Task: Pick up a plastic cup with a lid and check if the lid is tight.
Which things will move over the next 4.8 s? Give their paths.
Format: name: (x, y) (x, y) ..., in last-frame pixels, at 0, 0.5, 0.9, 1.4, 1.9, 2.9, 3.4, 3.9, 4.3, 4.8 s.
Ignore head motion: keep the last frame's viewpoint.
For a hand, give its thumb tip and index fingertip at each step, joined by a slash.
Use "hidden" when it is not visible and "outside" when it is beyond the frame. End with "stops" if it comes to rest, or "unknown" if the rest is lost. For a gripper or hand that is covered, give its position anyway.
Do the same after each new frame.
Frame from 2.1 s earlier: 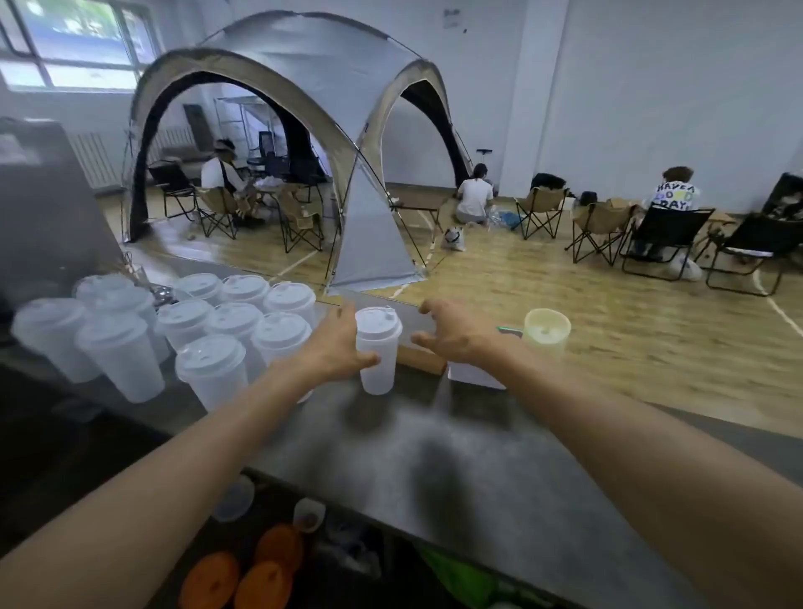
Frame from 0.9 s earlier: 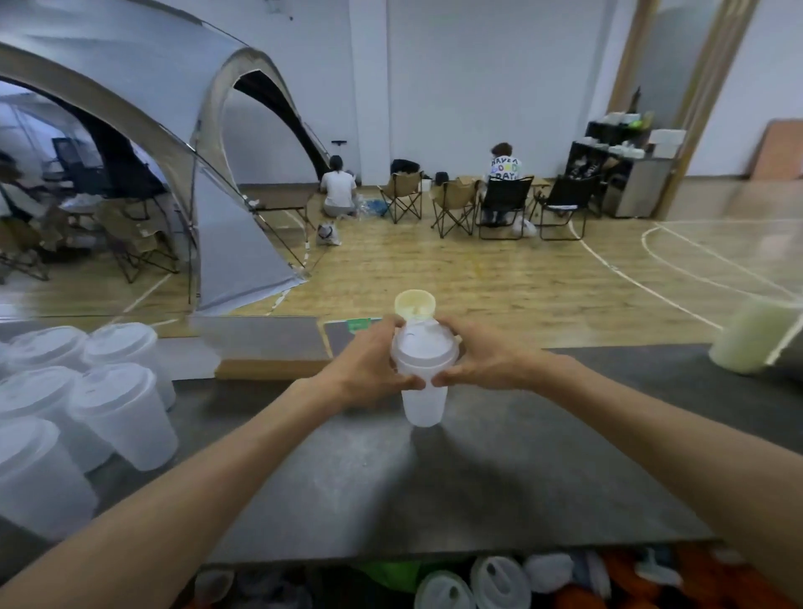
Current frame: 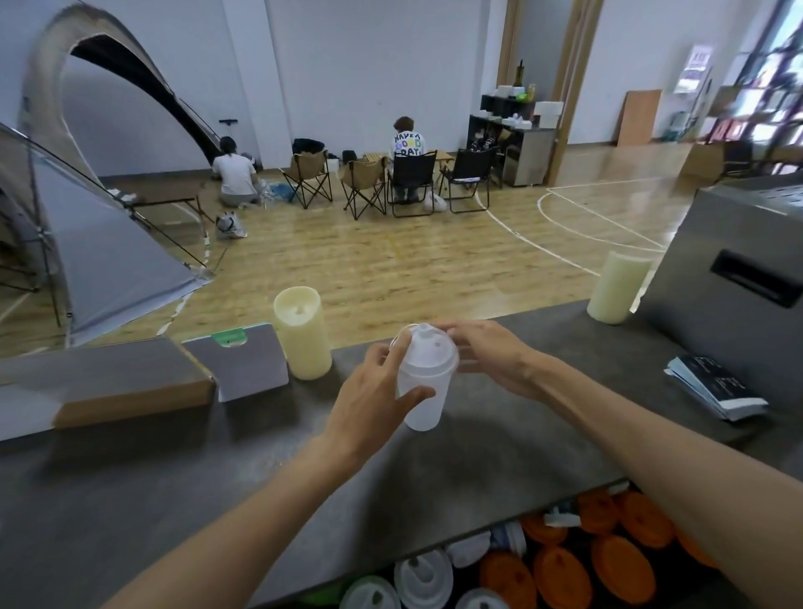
translucent plastic cup with lid: (425, 377) (424, 374) (424, 373) (425, 371) (422, 371) (420, 373) (424, 372) (437, 368) (475, 362) (570, 284)
left hand: (431, 388)/(408, 326) (434, 387)/(407, 326) (434, 385)/(409, 325) (432, 357)/(405, 320) (406, 349)/(414, 336) (411, 320)/(407, 330) (416, 325)/(411, 320) (435, 336)/(437, 311) (469, 334)/(464, 309) (562, 286)/(550, 266)
right hand: (443, 332)/(419, 330) (442, 326)/(426, 329) (444, 349)/(435, 329) (440, 352)/(440, 325) (442, 352)/(437, 326) (423, 358)/(435, 312) (421, 367)/(434, 315) (425, 377)/(430, 318) (460, 371)/(452, 318) (571, 287)/(560, 256)

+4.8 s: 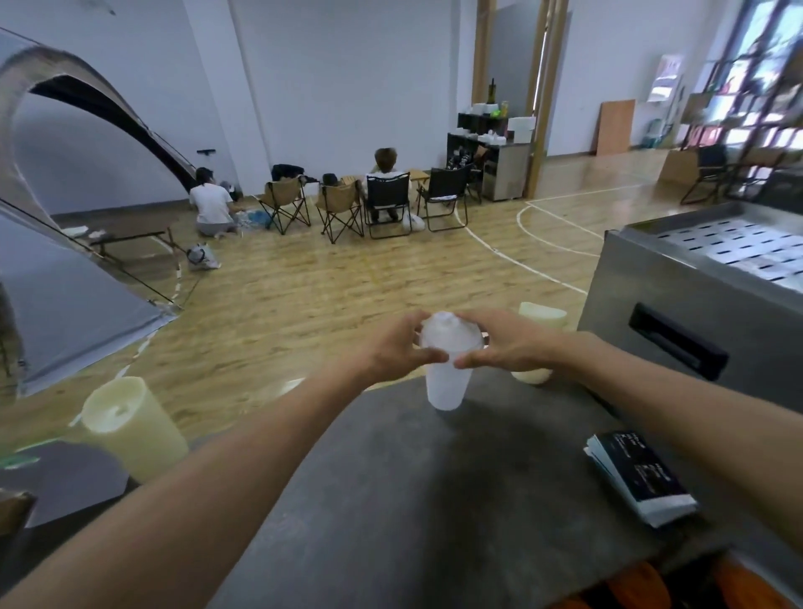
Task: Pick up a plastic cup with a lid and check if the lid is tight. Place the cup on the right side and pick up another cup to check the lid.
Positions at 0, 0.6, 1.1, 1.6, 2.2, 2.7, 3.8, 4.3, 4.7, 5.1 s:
translucent plastic cup with lid: (448, 360) (458, 351) (431, 365) stops
translucent plastic cup with lid: hidden hidden outside outside outside (178, 514) (223, 498) (217, 498) (220, 499) (210, 505)
left hand: (445, 359)/(438, 331) (449, 347)/(426, 306) (58, 528)/(52, 425) outside outside (147, 526)/(147, 443) (182, 552)/(185, 452) (187, 528)/(181, 441) (189, 543)/(180, 445) (166, 498)/(177, 440)
right hand: (452, 363)/(446, 319) (457, 349)/(463, 295) (87, 499)/(87, 393) outside outside (121, 557)/(171, 451) (219, 443)/(208, 443) (201, 482)/(209, 436) (178, 505)/(219, 427) (189, 495)/(227, 419)

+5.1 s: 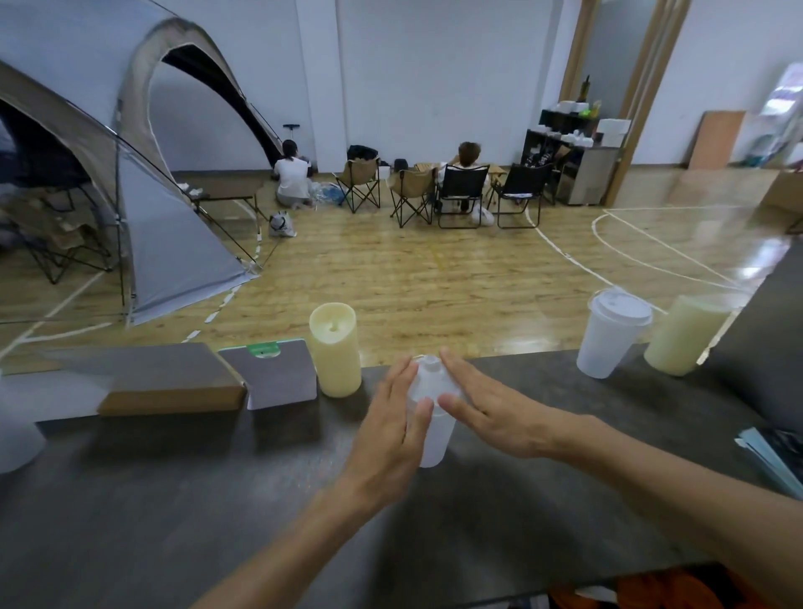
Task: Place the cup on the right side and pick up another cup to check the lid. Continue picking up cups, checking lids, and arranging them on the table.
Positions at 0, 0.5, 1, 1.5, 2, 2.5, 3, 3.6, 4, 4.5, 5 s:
translucent plastic cup with lid: (433, 411) (428, 409) (428, 410) (428, 409) (428, 409) (433, 406) (556, 332) (561, 335) (553, 336) stops
left hand: (426, 392)/(414, 353) (402, 382)/(396, 351) (404, 369)/(417, 359) (415, 356)/(430, 357) (441, 351)/(429, 363) (440, 417)/(428, 353) (566, 335)/(546, 300) (572, 336)/(546, 298) (552, 331)/(521, 268) (298, 335)/(283, 263) outside
right hand: (437, 395)/(443, 347) (438, 398)/(440, 349) (440, 399)/(442, 351) (437, 397)/(437, 349) (436, 398)/(436, 346) (440, 399)/(438, 358) (567, 338)/(554, 291) (574, 343)/(560, 291) (547, 334)/(530, 261) (312, 349)/(289, 255) outside

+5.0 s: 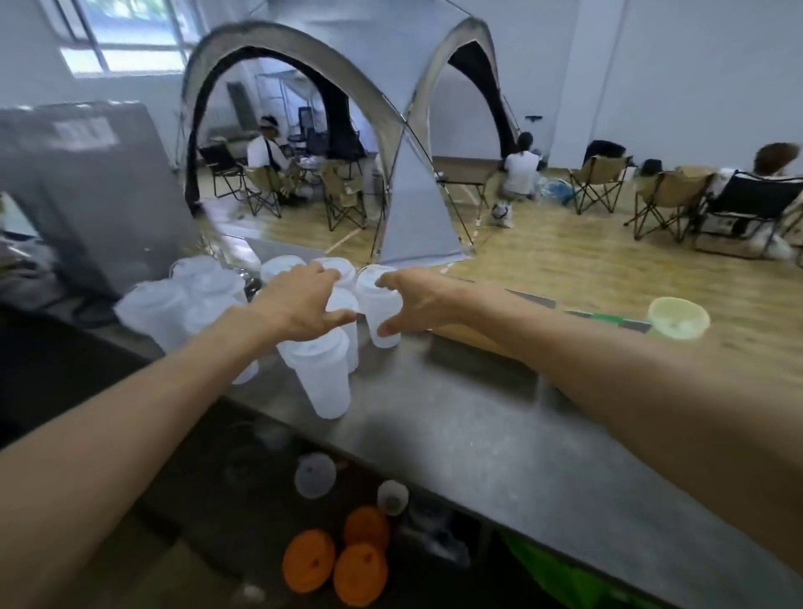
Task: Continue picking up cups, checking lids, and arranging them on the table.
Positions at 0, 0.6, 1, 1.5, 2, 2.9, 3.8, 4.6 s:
translucent plastic cup with lid: (320, 370) (352, 366) (648, 383) outside outside outside outside outside
left hand: (358, 316)/(339, 279) (360, 376)/(344, 323) (626, 392)/(611, 347) outside outside outside outside outside
right hand: (377, 333)/(378, 281) (356, 373)/(365, 333) (633, 385)/(633, 337) outside outside outside outside outside

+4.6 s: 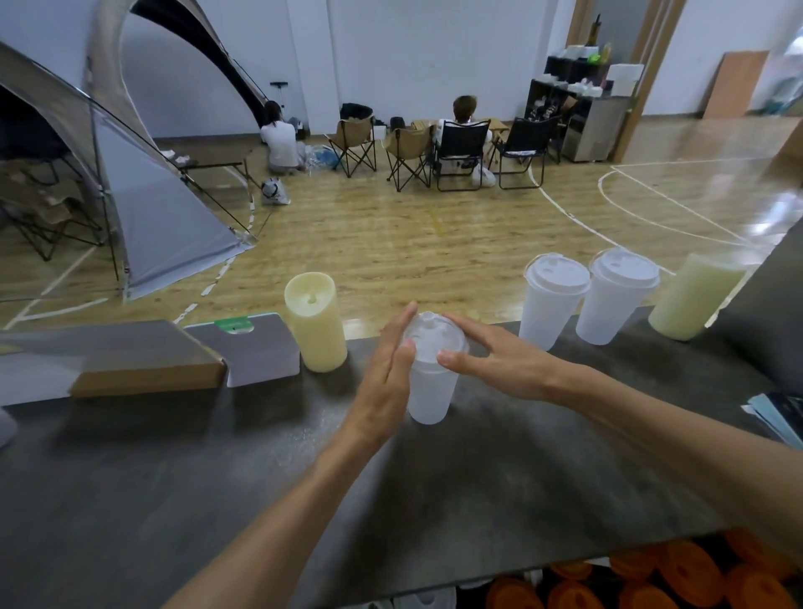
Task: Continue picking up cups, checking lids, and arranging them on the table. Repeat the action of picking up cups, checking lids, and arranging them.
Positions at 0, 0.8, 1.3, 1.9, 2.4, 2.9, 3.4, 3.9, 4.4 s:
translucent plastic cup with lid: (432, 368) (436, 372) (435, 369) (438, 368) (488, 308) (493, 298) (469, 304) stops
left hand: (413, 338)/(418, 306) (438, 316)/(446, 312) (434, 306)/(439, 296) (439, 373)/(417, 306) (489, 308)/(472, 278) (497, 298)/(478, 269) (308, 294)/(302, 246) outside outside
right hand: (434, 353)/(434, 313) (437, 353)/(429, 316) (436, 351)/(431, 312) (432, 359)/(434, 319) (490, 308)/(489, 284) (496, 300)/(499, 274) (332, 286)/(324, 223) outside outside

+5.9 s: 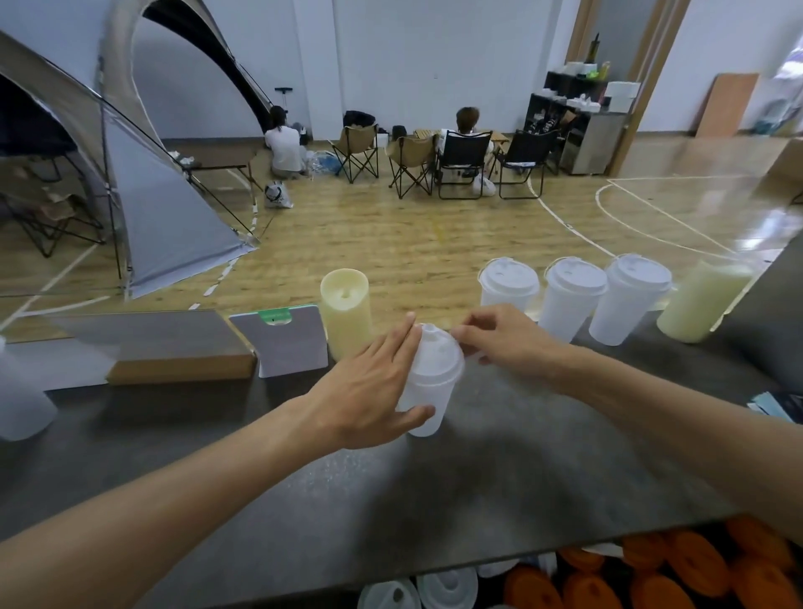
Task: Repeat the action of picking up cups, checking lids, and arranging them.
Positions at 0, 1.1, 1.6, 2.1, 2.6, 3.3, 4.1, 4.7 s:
translucent plastic cup with lid: (429, 380) (429, 377) (431, 377) (429, 375) (426, 375) (422, 378) (418, 375) (437, 308)
left hand: (436, 400)/(419, 312) (434, 387)/(413, 311) (438, 379)/(416, 316) (410, 358)/(403, 318) (402, 347)/(412, 318) (424, 314)/(425, 310) (429, 385)/(407, 320) (440, 300)/(430, 256)
right hand: (446, 332)/(453, 344) (438, 354)/(439, 334) (431, 357)/(423, 330) (446, 342)/(439, 313) (448, 341)/(438, 314) (445, 339)/(436, 313) (428, 349)/(431, 308) (439, 309)/(445, 260)

